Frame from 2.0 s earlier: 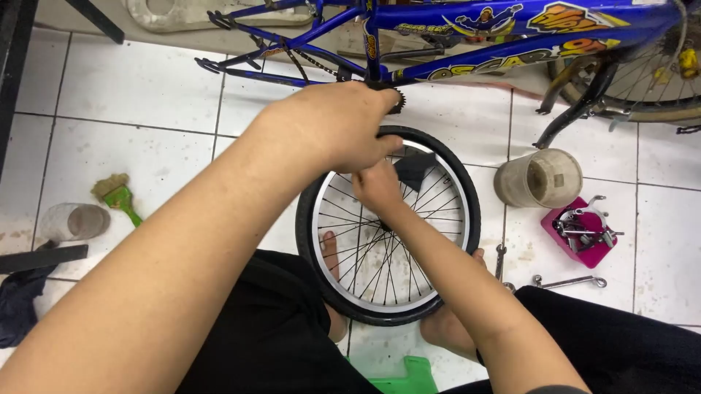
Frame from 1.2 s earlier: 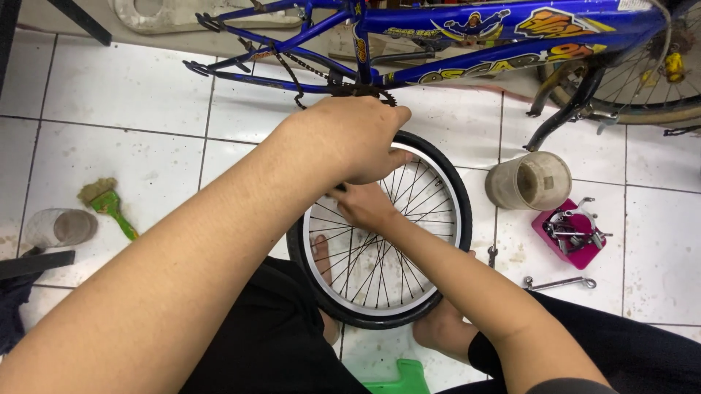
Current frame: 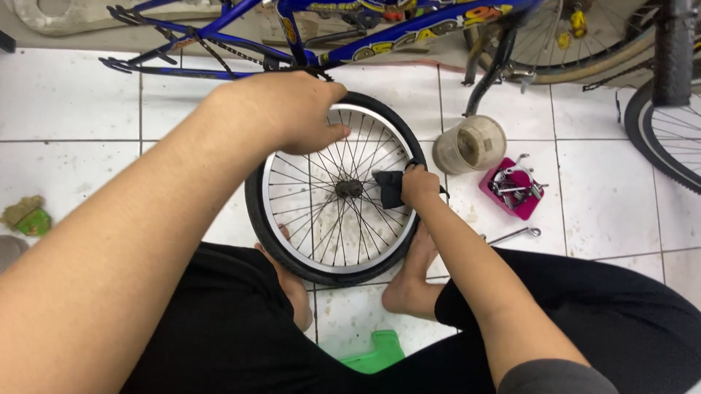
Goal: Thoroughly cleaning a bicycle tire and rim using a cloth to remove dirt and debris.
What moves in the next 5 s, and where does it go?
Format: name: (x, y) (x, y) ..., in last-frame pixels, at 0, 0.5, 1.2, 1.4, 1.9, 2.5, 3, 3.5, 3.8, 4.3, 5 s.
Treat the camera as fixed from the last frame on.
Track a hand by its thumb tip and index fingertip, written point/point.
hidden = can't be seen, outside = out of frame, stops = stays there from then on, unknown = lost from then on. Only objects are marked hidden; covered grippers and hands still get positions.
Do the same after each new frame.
dark cleaning cloth: (391, 187) (372, 247) (282, 241) (273, 216) (368, 123) (397, 149) (392, 173) (376, 164) (339, 179) (347, 192) (380, 167)
left hand: (339, 131)/(326, 102) (321, 128)/(306, 103) (328, 137)/(313, 111) (330, 135)/(318, 107) (338, 139)/(336, 108) (352, 140)/(350, 109) (352, 141)/(350, 115) (349, 141)/(346, 112) (347, 140)/(345, 110) (347, 142)/(342, 112) (343, 143)/(336, 111)
right hand: (410, 184)/(415, 172) (384, 254)/(390, 255) (281, 243)/(292, 250) (268, 210)/(276, 222) (374, 103)/(366, 109) (377, 140)/(379, 130) (325, 150)/(323, 141) (296, 169)/(294, 166) (291, 213)/(279, 209) (313, 157)/(307, 148) (400, 156)/(399, 143)

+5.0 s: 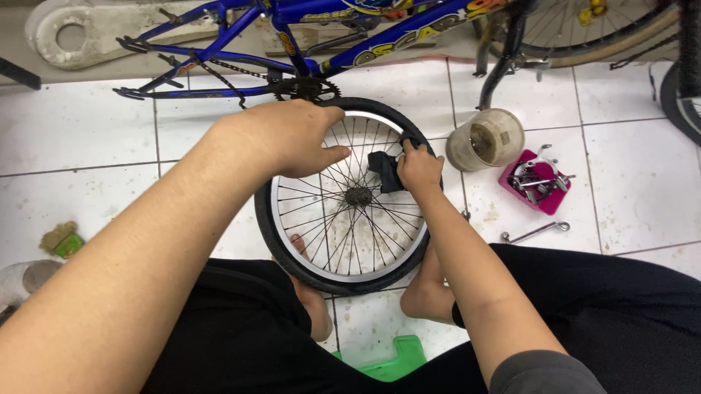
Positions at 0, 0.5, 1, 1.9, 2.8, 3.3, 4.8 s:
dark cleaning cloth: (387, 170) (412, 203) (383, 275) (319, 223) (388, 167) (357, 182) (374, 173)
bicycle wheel with black tire and silver rim: (355, 196) (364, 206) (366, 200) (364, 207) (346, 206) (345, 206) (358, 195)
left hand: (337, 153)/(330, 121) (328, 161)/(319, 131) (318, 142)/(302, 114) (333, 163)/(321, 105) (350, 154)/(330, 120) (342, 150)/(323, 115) (336, 147)/(329, 109)
right hand: (406, 157)/(405, 144) (425, 208)/(429, 194) (374, 272)/(384, 283) (339, 183)/(333, 163) (336, 154)/(336, 130) (312, 209)/(290, 193) (363, 130)/(367, 125)

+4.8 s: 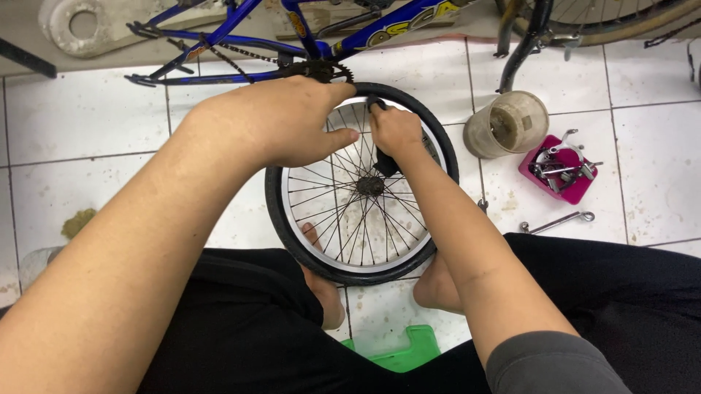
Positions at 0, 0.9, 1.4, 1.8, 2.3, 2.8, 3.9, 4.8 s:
dark cleaning cloth: (386, 162) (443, 222) (391, 276) (364, 286) (371, 199) (380, 177) (403, 246) (358, 118)
bicycle wheel with black tire and silver rim: (367, 185) (375, 200) (372, 200) (373, 199) (367, 199) (345, 201) (345, 205) (349, 197)
left hand: (344, 134)/(337, 94) (329, 143)/(316, 113) (336, 151)/(320, 104) (338, 150)/(320, 105) (344, 152)/(335, 113) (347, 146)/(343, 111) (340, 145)/(338, 105) (339, 145)/(334, 110)
right hand: (374, 117)/(379, 112) (426, 199)/(430, 204) (373, 264)/(381, 273) (327, 267)/(343, 280) (361, 148)/(359, 133) (379, 134)/(384, 122) (398, 290)/(397, 283) (363, 138)/(349, 123)

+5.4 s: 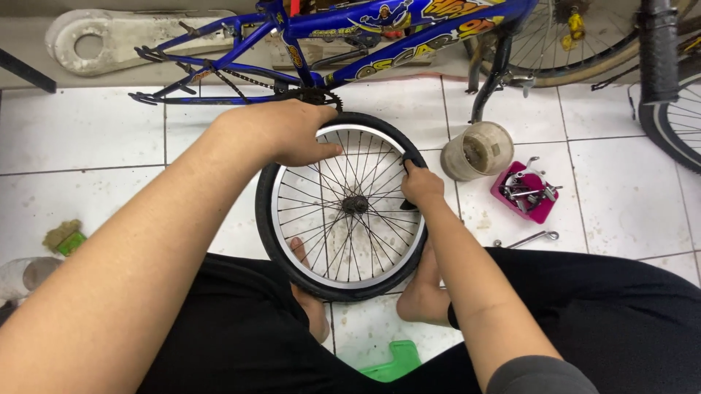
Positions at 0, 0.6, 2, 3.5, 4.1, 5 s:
dark cleaning cloth: (410, 197) (421, 245) (348, 180) hidden (405, 162) (361, 310)
left hand: (332, 150)/(326, 119) (314, 146)/(301, 110) (350, 145)/(337, 115) (339, 152)/(336, 124) (333, 150)/(322, 125) (323, 144)/(315, 112)
right hand: (411, 177)/(408, 164) (409, 233)/(416, 230) (306, 187)/(288, 167) (326, 163)/(318, 157) (406, 162)/(403, 152) (347, 285)/(353, 297)

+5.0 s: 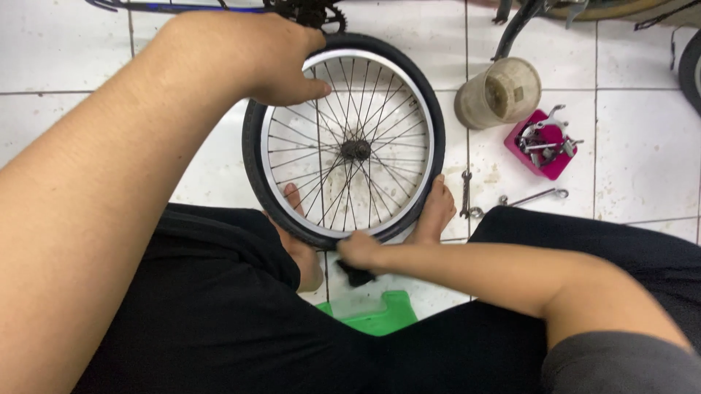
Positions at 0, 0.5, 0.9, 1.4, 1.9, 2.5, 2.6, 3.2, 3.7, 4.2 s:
dark cleaning cloth: (356, 273) (311, 114) (276, 100) (290, 130) (311, 93) (273, 112) (268, 116) (271, 112) (273, 107) (277, 107)
large dirty translucent plastic container: (497, 94) (497, 94) (497, 94) (497, 94) (497, 94) (501, 112) (492, 123) (487, 100) (495, 71) (489, 77)
left hand: (315, 87)/(306, 45) (370, 69)/(331, 92) (302, 87)/(289, 87) (262, 116)/(267, 111) (280, 107)/(281, 96) (255, 91)/(268, 86) (253, 93)/(264, 86) (252, 97)/(267, 96) (251, 96)/(276, 87) (256, 96)/(281, 81)
right hand: (343, 247)/(349, 258) (317, 123)/(298, 94) (517, 137)/(518, 143) (485, 144)/(472, 131) (481, 138)/(472, 133) (476, 145)/(470, 148) (467, 155)/(462, 155) (446, 125)/(447, 121) (455, 94)/(449, 84) (459, 106)/(461, 106)

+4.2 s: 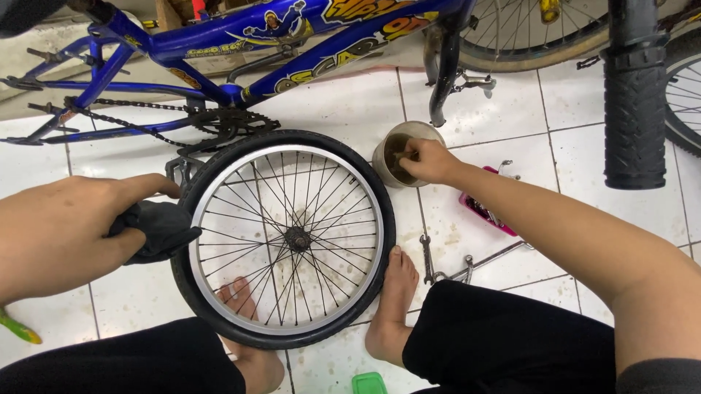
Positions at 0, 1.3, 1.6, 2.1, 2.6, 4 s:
small brownish scrub sponge: (403, 156) (396, 161) (393, 159) (391, 157) (390, 150) (397, 148)
left hand: (122, 229)/(164, 198) (117, 232)/(159, 200) (113, 231)/(156, 202) (112, 233)/(158, 203) (119, 236)/(160, 205) (151, 219)/(173, 189)
right hand: (406, 163)/(410, 161) (399, 144)/(397, 162) (394, 139)/(392, 159) (393, 144)/(399, 167) (387, 132)/(391, 157) (397, 138)/(392, 143)

